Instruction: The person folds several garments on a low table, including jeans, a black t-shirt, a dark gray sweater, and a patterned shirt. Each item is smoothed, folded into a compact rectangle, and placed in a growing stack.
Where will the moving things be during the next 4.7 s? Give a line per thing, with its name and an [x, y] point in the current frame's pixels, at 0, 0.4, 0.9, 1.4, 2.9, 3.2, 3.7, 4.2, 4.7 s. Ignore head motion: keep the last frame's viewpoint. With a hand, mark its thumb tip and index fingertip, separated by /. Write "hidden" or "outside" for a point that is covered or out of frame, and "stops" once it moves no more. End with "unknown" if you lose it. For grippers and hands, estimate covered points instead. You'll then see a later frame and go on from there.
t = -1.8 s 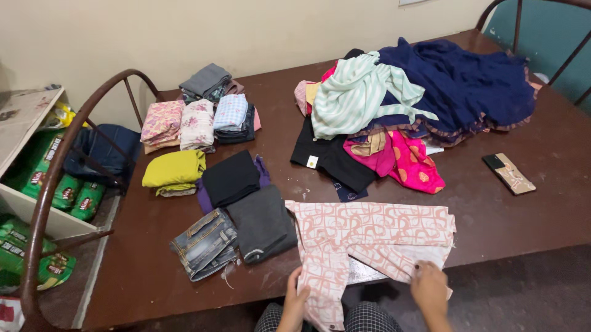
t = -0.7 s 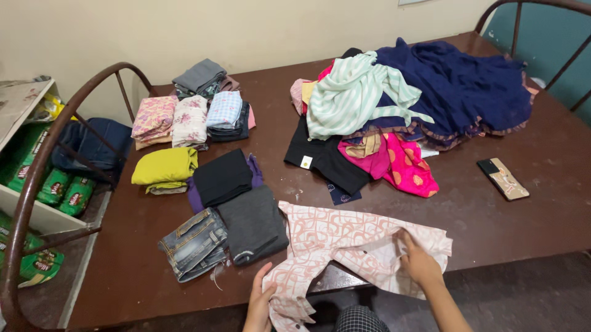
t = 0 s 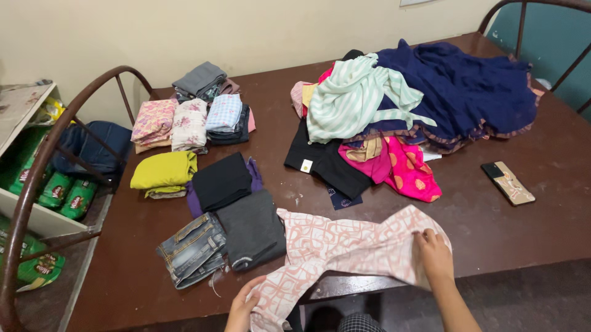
pink and white patterned shirt: [349, 244] [348, 242] [348, 248] [345, 251] [347, 269] [332, 276] [353, 240] [343, 225] [337, 229]
left hand: [259, 293]/[264, 279] [262, 300]/[267, 280] [260, 301]/[265, 282] [263, 309]/[267, 289] [247, 275]/[249, 269] [246, 283]/[249, 276] [245, 185]/[251, 171] [248, 218]/[258, 209] [261, 228]/[271, 220]
right hand: [421, 246]/[417, 234] [429, 237]/[439, 237] [407, 218]/[406, 214] [431, 292]/[424, 274] [427, 282]/[422, 274] [404, 313]/[401, 308] [460, 228]/[450, 214] [418, 228]/[419, 226] [399, 248]/[404, 221]

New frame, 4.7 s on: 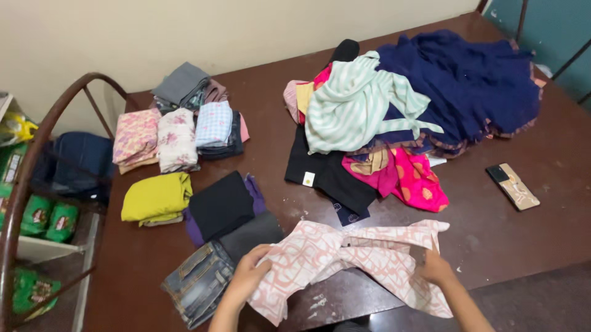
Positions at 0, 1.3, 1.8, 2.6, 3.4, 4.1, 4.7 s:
pink and white patterned shirt: [351, 251] [366, 263] [364, 257] [364, 258] [388, 259] [339, 263] [412, 268]
left hand: [271, 262]/[280, 251] [269, 305]/[271, 288] [262, 310]/[263, 294] [266, 312]/[269, 296] [231, 299]/[237, 289] [287, 331]/[293, 313] [380, 304]/[379, 284]
right hand: [415, 262]/[419, 231] [449, 275]/[453, 267] [425, 240]/[432, 231] [436, 261]/[431, 252] [514, 205]/[505, 194] [496, 265]/[487, 251] [412, 327]/[408, 288]

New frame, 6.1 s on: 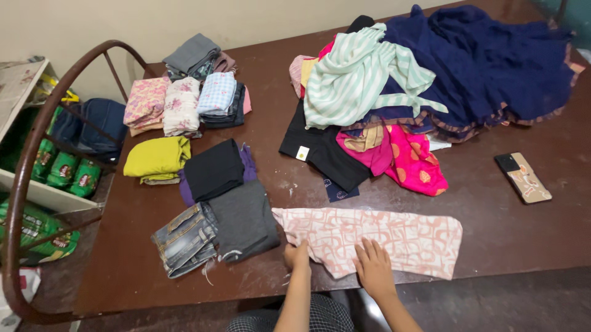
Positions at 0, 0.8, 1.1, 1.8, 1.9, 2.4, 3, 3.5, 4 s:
pink and white patterned shirt: [369, 238] [378, 241] [375, 241] [359, 238] [356, 239] [346, 228] [336, 232] [337, 246] [329, 263]
left hand: [307, 240]/[295, 242] [330, 251]/[332, 231] [318, 246]/[313, 229] [306, 259]/[305, 247] [304, 261]/[304, 250] [308, 263]/[303, 256] [314, 272]/[315, 250] [306, 247]/[294, 242] [324, 258]/[322, 251]
right hand: [354, 261]/[357, 245] [362, 237]/[362, 229] [356, 252]/[363, 248] [365, 244]/[384, 224] [370, 243]/[379, 223] [325, 248]/[325, 222] [333, 245]/[332, 225] [324, 257]/[315, 242] [339, 251]/[338, 243]

